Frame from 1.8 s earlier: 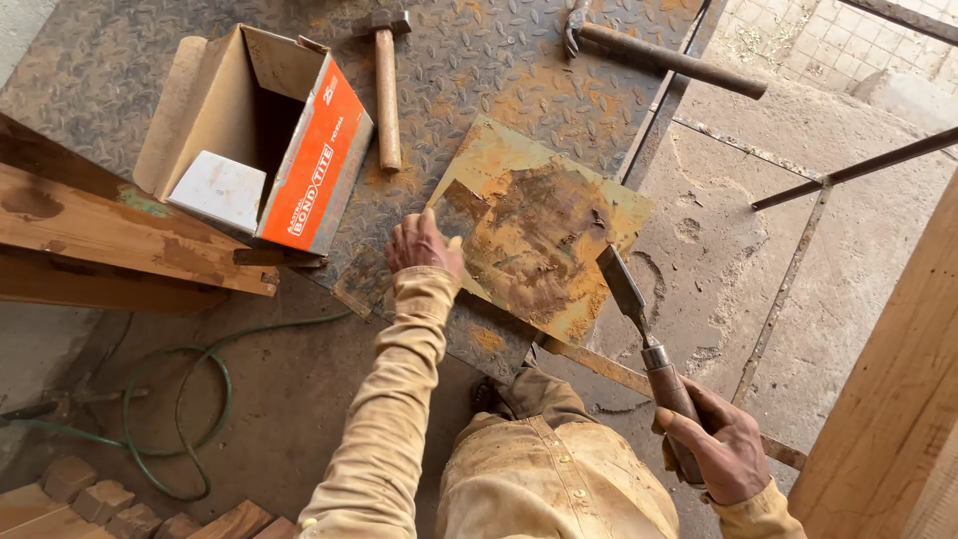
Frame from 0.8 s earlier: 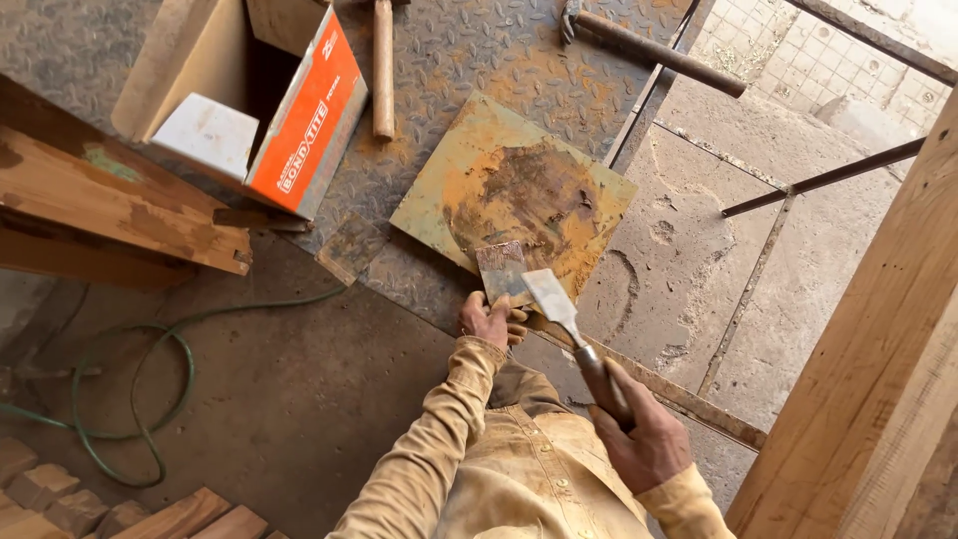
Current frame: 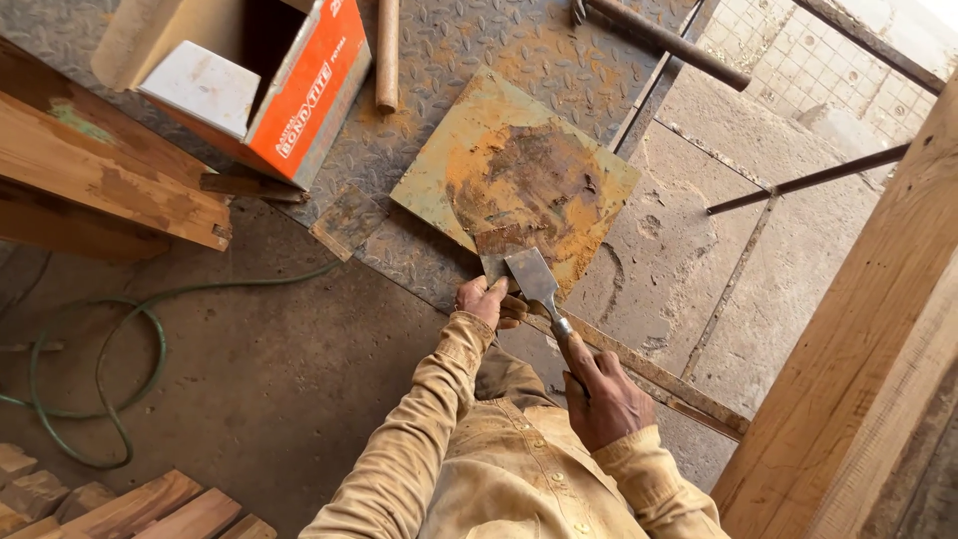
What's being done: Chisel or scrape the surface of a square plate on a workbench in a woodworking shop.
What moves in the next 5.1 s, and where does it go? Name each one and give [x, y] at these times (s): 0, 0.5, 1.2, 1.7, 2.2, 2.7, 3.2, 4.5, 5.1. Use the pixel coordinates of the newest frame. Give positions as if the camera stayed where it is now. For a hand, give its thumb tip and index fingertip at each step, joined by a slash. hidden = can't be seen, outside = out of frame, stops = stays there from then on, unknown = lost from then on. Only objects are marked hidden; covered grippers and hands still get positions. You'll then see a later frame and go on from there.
wide chisel with wooden handle: [561, 326] [553, 317] [556, 288] [539, 326] [528, 297] [531, 318] [524, 300] [523, 313] [560, 336]
left hand: [504, 278]/[504, 285] [506, 278]/[502, 274] [505, 277]/[513, 282] [505, 287]/[514, 285] [506, 271]/[516, 276] [509, 275]/[513, 276] [508, 274]/[494, 269] [503, 285]/[484, 274] [510, 272]/[494, 290]
right hand: [571, 377]/[572, 334] [560, 369]/[562, 323] [559, 337]/[575, 298] [549, 378]/[544, 329] [531, 344]/[546, 301] [544, 367]/[544, 322] [528, 346]/[540, 303] [537, 362]/[531, 314] [569, 390]/[569, 341]

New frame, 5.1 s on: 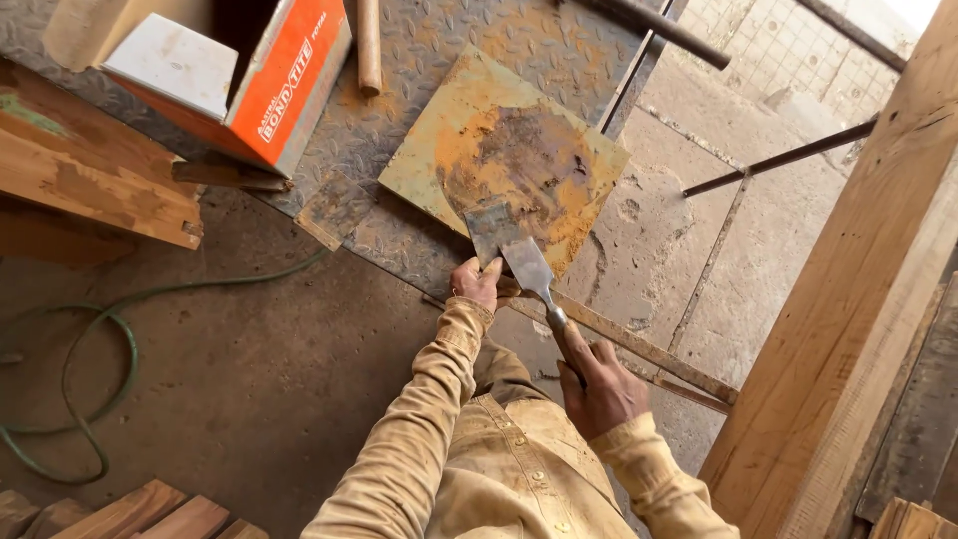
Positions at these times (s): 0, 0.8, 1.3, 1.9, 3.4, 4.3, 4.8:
wide chisel with wooden handle: [555, 316] [543, 281] [548, 293] [534, 293] [593, 313] [558, 325] [553, 326]
small flat metal scraper blade: [489, 232] [487, 233] [493, 228] [486, 230] [459, 240] [492, 246] [480, 236]
left hand: [500, 257]/[484, 276] [499, 260]/[499, 268] [503, 260]/[486, 278] [494, 256]/[503, 266] [440, 262]/[435, 242] [492, 269]/[471, 266] [481, 265]/[474, 270]
right hand: [566, 369]/[565, 320] [550, 327]/[549, 280] [557, 340]/[557, 292] [558, 340]/[541, 289] [595, 364]/[615, 321] [565, 379]/[580, 334] [563, 379]/[574, 334]

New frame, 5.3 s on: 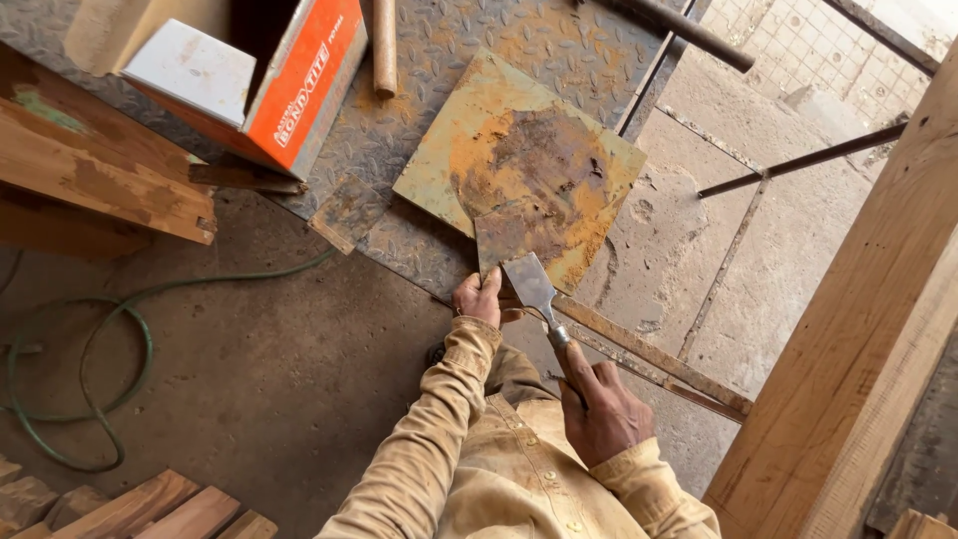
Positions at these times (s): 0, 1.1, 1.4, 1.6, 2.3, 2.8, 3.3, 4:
wide chisel with wooden handle: [558, 335] [550, 301] [550, 294] [565, 324] [561, 326] [546, 290] [542, 308] [536, 301]
left hand: [495, 268]/[500, 285] [498, 266]/[510, 274] [502, 267]/[513, 275] [504, 266]/[511, 276] [500, 266]/[507, 278] [503, 268]/[513, 274] [498, 262]/[511, 271] [490, 261]/[500, 265]
right hand: [565, 387]/[571, 341] [559, 349]/[562, 299] [554, 341]/[564, 295] [569, 376]/[576, 325] [570, 379]/[573, 329] [555, 343]/[551, 291] [550, 360]/[551, 306] [546, 354]/[540, 301]

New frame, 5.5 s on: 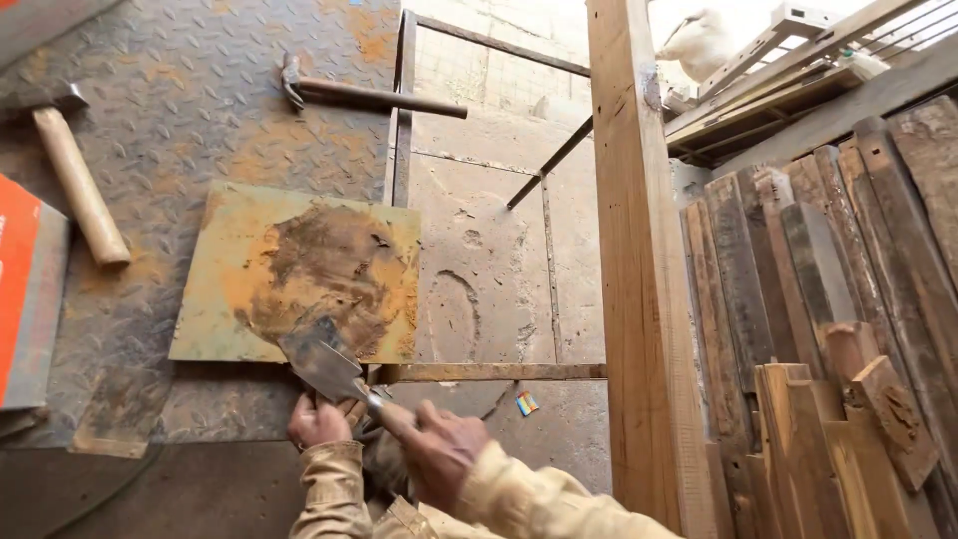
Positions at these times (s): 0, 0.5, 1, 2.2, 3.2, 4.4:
wide chisel with wooden handle: [373, 403] [356, 385] [348, 397] [376, 399] [410, 363] [430, 311]
small flat metal scraper blade: [316, 350] [333, 351] [321, 357] [325, 361] [321, 360] [121, 346]
left hand: [328, 387]/[328, 373] [346, 380]/[353, 379] [329, 382]/[339, 377] [332, 387]/[342, 385] [328, 390]/[339, 391] [174, 320]/[163, 341]
right hand: [416, 452]/[377, 399] [403, 423]/[363, 386] [384, 430]/[349, 390] [406, 443]/[380, 397] [434, 410]/[430, 362] [450, 348]/[450, 307]

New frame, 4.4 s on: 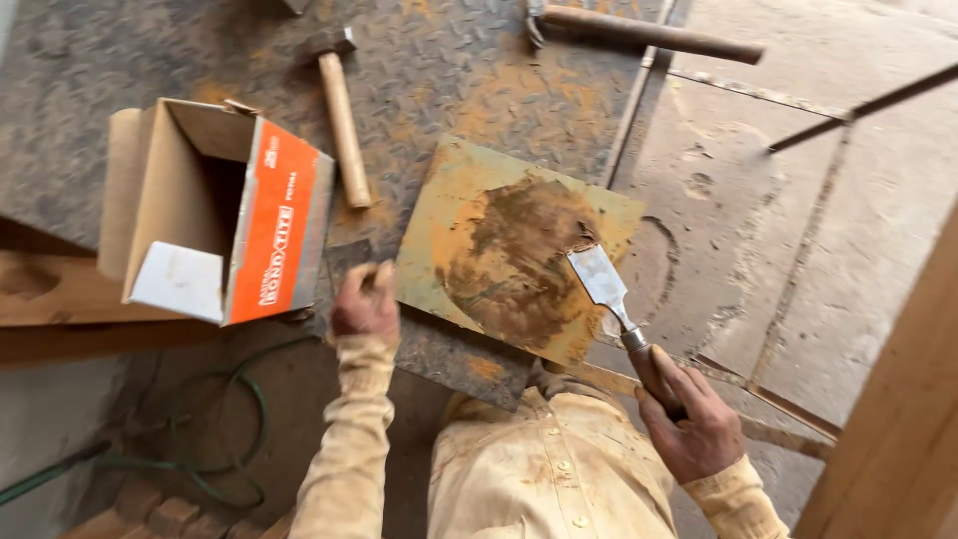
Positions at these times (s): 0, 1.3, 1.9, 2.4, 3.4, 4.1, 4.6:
wide chisel with wooden handle: [633, 340] [501, 405] [509, 349] [516, 373] [528, 357] [545, 315] [553, 314]
small flat metal scraper blade: [352, 264] [331, 269] [331, 269] [331, 269] hidden hidden hidden
stained greenish square plate: [516, 249] [516, 249] [516, 249] [488, 235] [487, 204] stops
left hand: [388, 265]/[379, 275] [429, 224]/[395, 186] [428, 224]/[395, 186] [427, 222]/[391, 187] [522, 129]/[517, 98] [520, 125]/[520, 102] [520, 133]/[520, 112]
right hand: [642, 394]/[660, 348] [484, 446]/[512, 417] [490, 392]/[516, 366] [496, 411]/[523, 391] [506, 397]/[537, 374] [524, 349]/[553, 327] [530, 361]/[558, 337]

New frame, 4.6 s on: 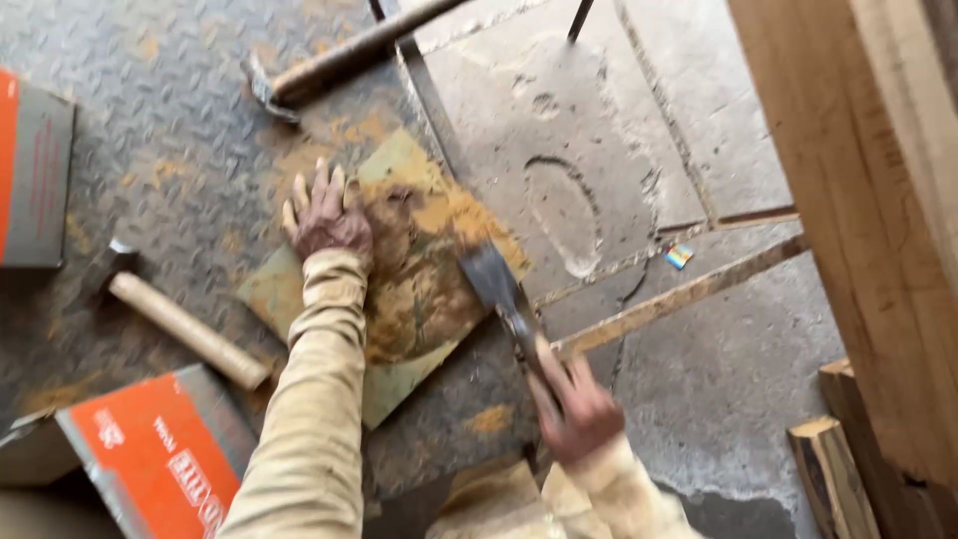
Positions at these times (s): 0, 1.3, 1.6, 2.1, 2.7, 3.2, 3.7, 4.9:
wide chisel with wooden handle: [516, 322] [542, 331] [519, 265] [518, 287] [508, 294] [523, 320] [497, 279] [447, 248]
stained greenish square plate: [386, 274] [391, 252] [390, 241] [392, 240] [393, 251] [406, 281] [401, 268] [370, 243]
left hand: [355, 187]/[341, 169] [351, 172]/[327, 159] [347, 172]/[315, 157] [334, 176]/[300, 168] [343, 198]/[296, 198] [350, 233]/[304, 223] [338, 227]/[291, 229] [307, 235]/[250, 252]
right hand: [533, 382]/[538, 340] [553, 384]/[561, 339] [533, 323]/[540, 277] [535, 334]/[540, 294] [526, 348]/[533, 304] [529, 370]/[540, 324] [504, 322]/[503, 287] [462, 282]/[456, 234]

